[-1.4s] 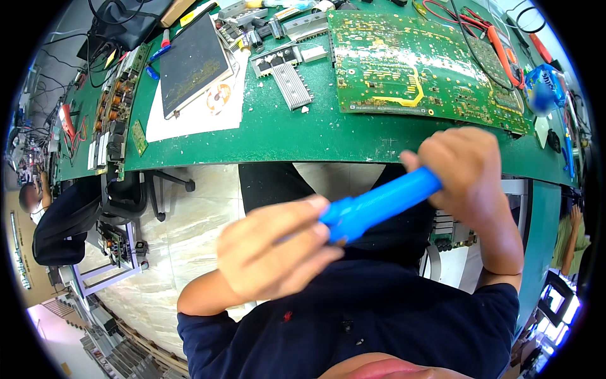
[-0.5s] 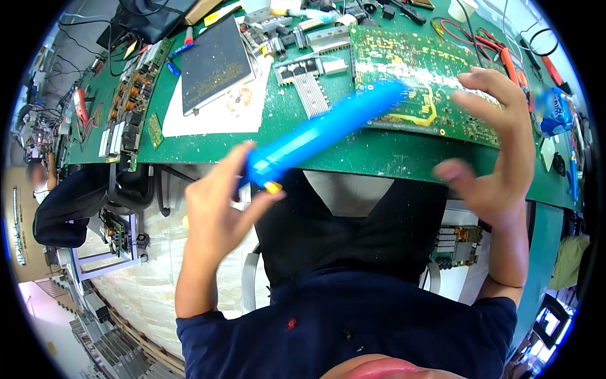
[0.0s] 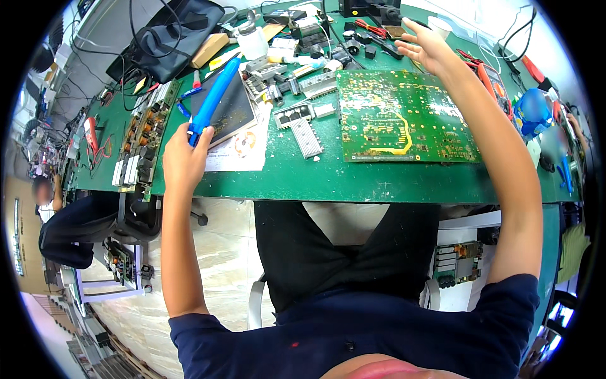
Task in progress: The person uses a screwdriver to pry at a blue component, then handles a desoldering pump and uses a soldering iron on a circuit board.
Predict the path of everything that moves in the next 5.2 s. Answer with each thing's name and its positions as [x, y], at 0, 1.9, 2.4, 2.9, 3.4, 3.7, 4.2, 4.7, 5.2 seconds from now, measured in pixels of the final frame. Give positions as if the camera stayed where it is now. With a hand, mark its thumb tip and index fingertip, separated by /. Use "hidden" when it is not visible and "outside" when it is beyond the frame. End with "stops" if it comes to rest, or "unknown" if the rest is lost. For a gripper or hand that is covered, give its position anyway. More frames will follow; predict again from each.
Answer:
blue desoldering pump with yellow plunger cap: [200, 124] [166, 260] [269, 276] [310, 270] [315, 279] [284, 281] [140, 139] [225, 105] [220, 102]
left hand: [210, 128]/[192, 131] [173, 269]/[159, 261] [264, 302]/[255, 263] [311, 304]/[289, 250] [326, 286]/[326, 269] [209, 299]/[221, 306] [142, 220]/[146, 211] [224, 158]/[232, 143] [282, 139]/[279, 113]
right hand: [399, 20]/[406, 28] [429, 132]/[422, 104] [300, 270]/[293, 250] [333, 263]/[340, 255] [339, 267]/[344, 259] [347, 287]/[333, 249] [441, 65]/[420, 62] [411, 19]/[412, 28] [458, 14]/[451, 20]

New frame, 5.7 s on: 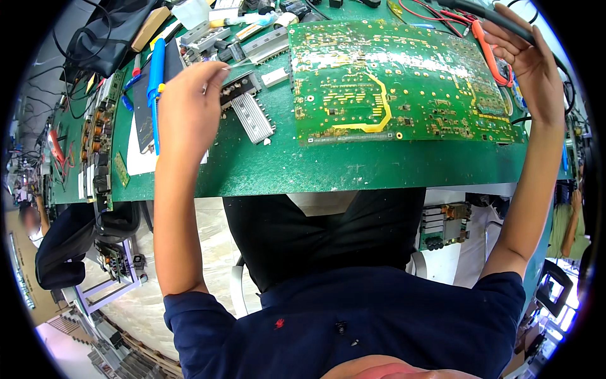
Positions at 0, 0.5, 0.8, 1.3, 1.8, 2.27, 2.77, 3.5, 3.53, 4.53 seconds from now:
black-handled soldering iron: [492, 17] [453, 10] [442, 23] [439, 28] [438, 27] [437, 27] [426, 25] [421, 28] [421, 27] [428, 22]
thin silver solder wire: hidden outside [318, 25] [319, 36] [316, 41] [326, 32] [332, 31] [311, 20] [305, 17] hidden
left hand: [220, 70]/[220, 65] [297, 4]/[298, 26] [307, 34]/[317, 43] [311, 41]/[321, 36] [305, 49]/[315, 50] [320, 38]/[324, 34] [327, 33]/[327, 29] [310, 25]/[312, 22] [304, 25]/[306, 23] [171, 70]/[152, 74]
right hand: [515, 10]/[492, 2] [488, 5]/outside [480, 10]/[455, 11] [471, 11]/[449, 17] [461, 11]/[443, 19] [459, 6]/[448, 18] [455, 3]/[446, 17] [457, 3]/[446, 16] [457, 3]/[447, 17] [445, 2]/[437, 15]

